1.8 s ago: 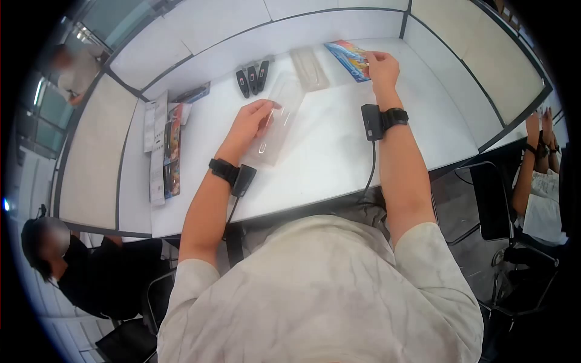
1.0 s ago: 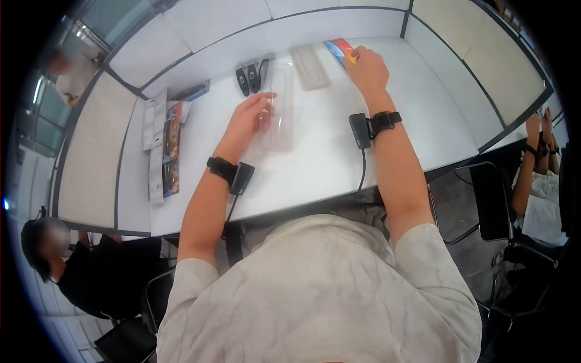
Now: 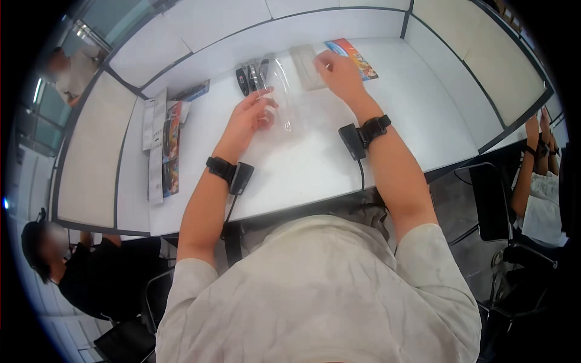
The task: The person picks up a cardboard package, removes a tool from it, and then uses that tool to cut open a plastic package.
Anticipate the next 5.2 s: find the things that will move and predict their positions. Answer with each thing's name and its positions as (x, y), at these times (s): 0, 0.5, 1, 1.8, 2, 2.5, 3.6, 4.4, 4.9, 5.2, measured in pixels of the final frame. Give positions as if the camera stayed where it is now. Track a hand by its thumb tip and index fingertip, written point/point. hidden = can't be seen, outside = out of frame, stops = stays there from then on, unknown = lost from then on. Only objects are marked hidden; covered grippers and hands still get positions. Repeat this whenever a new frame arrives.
clear plastic blister shell: (282, 96) (280, 94) (305, 57) (306, 64) (306, 64) (306, 64) (303, 54) stops
colorful printed backing card: (172, 132) (172, 132) (172, 132) (172, 132) (172, 132) (172, 132) (172, 132) (195, 88) (256, 81) (255, 82)
clear plastic blister shell: hidden hidden hidden hidden hidden hidden hidden (195, 91) (256, 83) (255, 84)
left hand: (264, 101)/(272, 92) (265, 101)/(266, 87) (264, 100)/(269, 90) (265, 101)/(271, 91) (265, 101)/(273, 92) (265, 101)/(274, 95) (253, 107)/(246, 86) (201, 100)/(189, 83) (257, 104)/(259, 79) (252, 102)/(256, 80)
right hand: (314, 66)/(318, 62) (308, 106)/(300, 106) (317, 78)/(315, 73) (314, 84)/(310, 69) (314, 87)/(308, 79) (316, 85)/(311, 85) (305, 85)/(300, 75) (305, 80)/(300, 72) (302, 64)/(294, 76) (302, 67)/(296, 76)

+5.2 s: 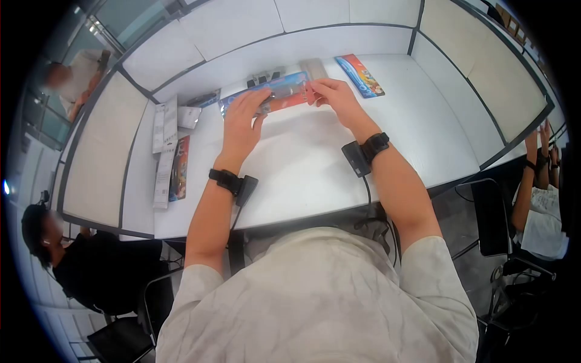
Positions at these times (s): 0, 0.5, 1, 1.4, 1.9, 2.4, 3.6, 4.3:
colorful printed backing card: (269, 95) (270, 95) (270, 95) (271, 95) (272, 94) (273, 94) (276, 92) (279, 90)
right hand: (313, 82)/(307, 91) (312, 85)/(307, 92) (311, 86)/(308, 91) (311, 87)/(308, 92) (312, 86)/(309, 91) (313, 86)/(311, 89) (317, 83)/(314, 86) (320, 80)/(318, 84)

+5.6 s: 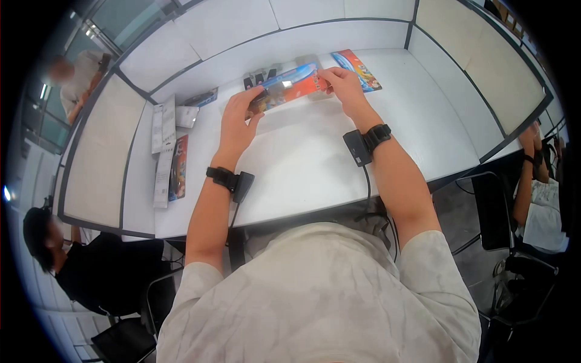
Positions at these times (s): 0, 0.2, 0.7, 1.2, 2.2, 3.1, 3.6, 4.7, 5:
colorful printed backing card: (286, 86) (274, 74) (236, 80) (254, 82) (253, 78) (244, 64) (230, 62) (196, 83) (197, 81)
clear plastic blister shell: (268, 93) (260, 88) (253, 95) (264, 98) (266, 101) (260, 90) (250, 90) (216, 103) (217, 101)
black utility knife: (264, 95) (251, 94) (274, 111) (278, 120) (273, 122) (278, 113) (280, 111) (296, 89) (293, 91)
left hand: (260, 116)/(260, 90) (254, 108)/(245, 82) (251, 102)/(243, 83) (256, 103)/(256, 88) (258, 100)/(254, 83) (266, 108)/(245, 79) (256, 103)/(232, 80) (209, 97)/(199, 96) (212, 97)/(202, 95)
right hand: (321, 70)/(318, 77) (325, 67)/(317, 73) (285, 113)/(288, 113) (282, 113)/(288, 114) (315, 72)/(316, 74) (289, 123)/(291, 117) (287, 124)/(290, 116) (295, 100)/(295, 109) (297, 106)/(300, 92)

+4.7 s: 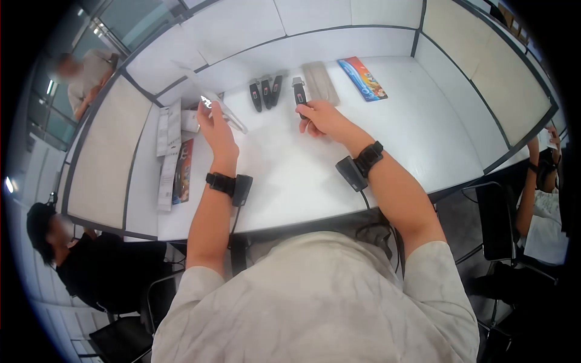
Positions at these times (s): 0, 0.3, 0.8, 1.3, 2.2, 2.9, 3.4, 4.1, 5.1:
colorful printed backing card: (202, 89) (202, 86) (204, 85) (204, 84) (207, 90) (213, 91) (230, 88) (288, 94) (297, 98)
clear plastic blister shell: (221, 109) (222, 107) (224, 109) (225, 109) (228, 112) (230, 113) (242, 113) (274, 127) (275, 133)
black utility knife: (300, 97) (298, 99) (296, 91) (294, 84) (289, 83) (286, 83) (285, 81) hidden (287, 82)
left hand: (214, 104)/(205, 101) (217, 104)/(207, 100) (218, 105)/(208, 101) (219, 104)/(209, 101) (222, 105)/(213, 100) (224, 105)/(215, 100) (227, 104)/(226, 97) (257, 110)/(276, 109) (271, 117)/(290, 117)
right hand: (300, 109)/(300, 117) (301, 114)/(305, 100) (298, 123)/(300, 113) (291, 118)/(297, 97) (290, 116)/(294, 100) (289, 115)/(289, 96) (291, 109)/(287, 92) (325, 71)/(312, 80) (318, 79)/(312, 84)

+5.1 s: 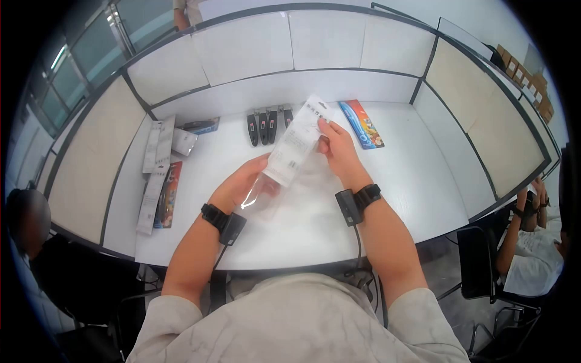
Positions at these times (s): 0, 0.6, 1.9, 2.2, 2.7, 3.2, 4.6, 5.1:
colorful printed backing card: (298, 140) (305, 134) (318, 122) (317, 124) (328, 120) (359, 120) (360, 121) (369, 131)
clear plastic blister shell: (271, 173) (278, 166) (282, 168) (280, 178) (280, 181) (279, 181) (282, 182) (269, 160)
left hand: (270, 157)/(288, 158) (280, 175)/(282, 149) (277, 169)/(285, 168) (277, 164)/(280, 176) (273, 160)/(278, 174) (274, 162)/(277, 176) (275, 162)/(279, 176) (250, 142)/(264, 146)
right hand: (321, 122)/(314, 126) (323, 117)/(312, 117) (318, 124)/(314, 134) (317, 125)/(313, 133) (319, 127)/(314, 131) (368, 128)/(367, 129) (354, 135)/(370, 126) (307, 135)/(310, 148)

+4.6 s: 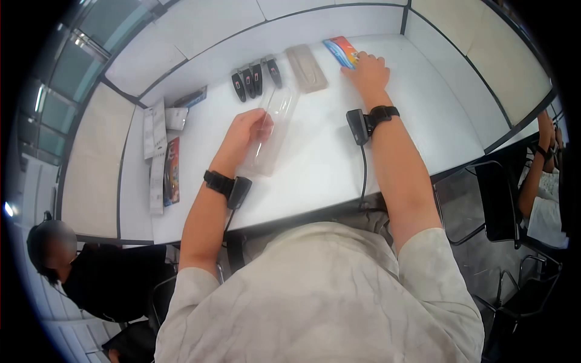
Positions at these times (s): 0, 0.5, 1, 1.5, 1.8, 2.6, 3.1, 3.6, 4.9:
clear plastic blister shell: (272, 130) (256, 111) (276, 90) (305, 68) (306, 69) (302, 65) (304, 62) (300, 61) (273, 58)
stack of clear plastic shells: (307, 69) (307, 69) (307, 69) (307, 69) (307, 69) (302, 66) (302, 63) (297, 62) (271, 60)
left hand: (261, 111)/(268, 124) (232, 99)/(248, 99) (240, 101)/(252, 96) (244, 102)/(259, 104) (245, 103)/(259, 104) (247, 104)/(260, 106) (248, 104)/(261, 106) (187, 118)/(185, 114) (226, 99)/(231, 88)
right hand: (345, 70)/(360, 59) (287, 77)/(296, 91) (300, 88)/(300, 93) (323, 75)/(323, 81) (322, 80)/(328, 89) (302, 95)/(304, 76) (308, 90)/(309, 75) (304, 82)/(305, 58) (292, 75)/(293, 61)

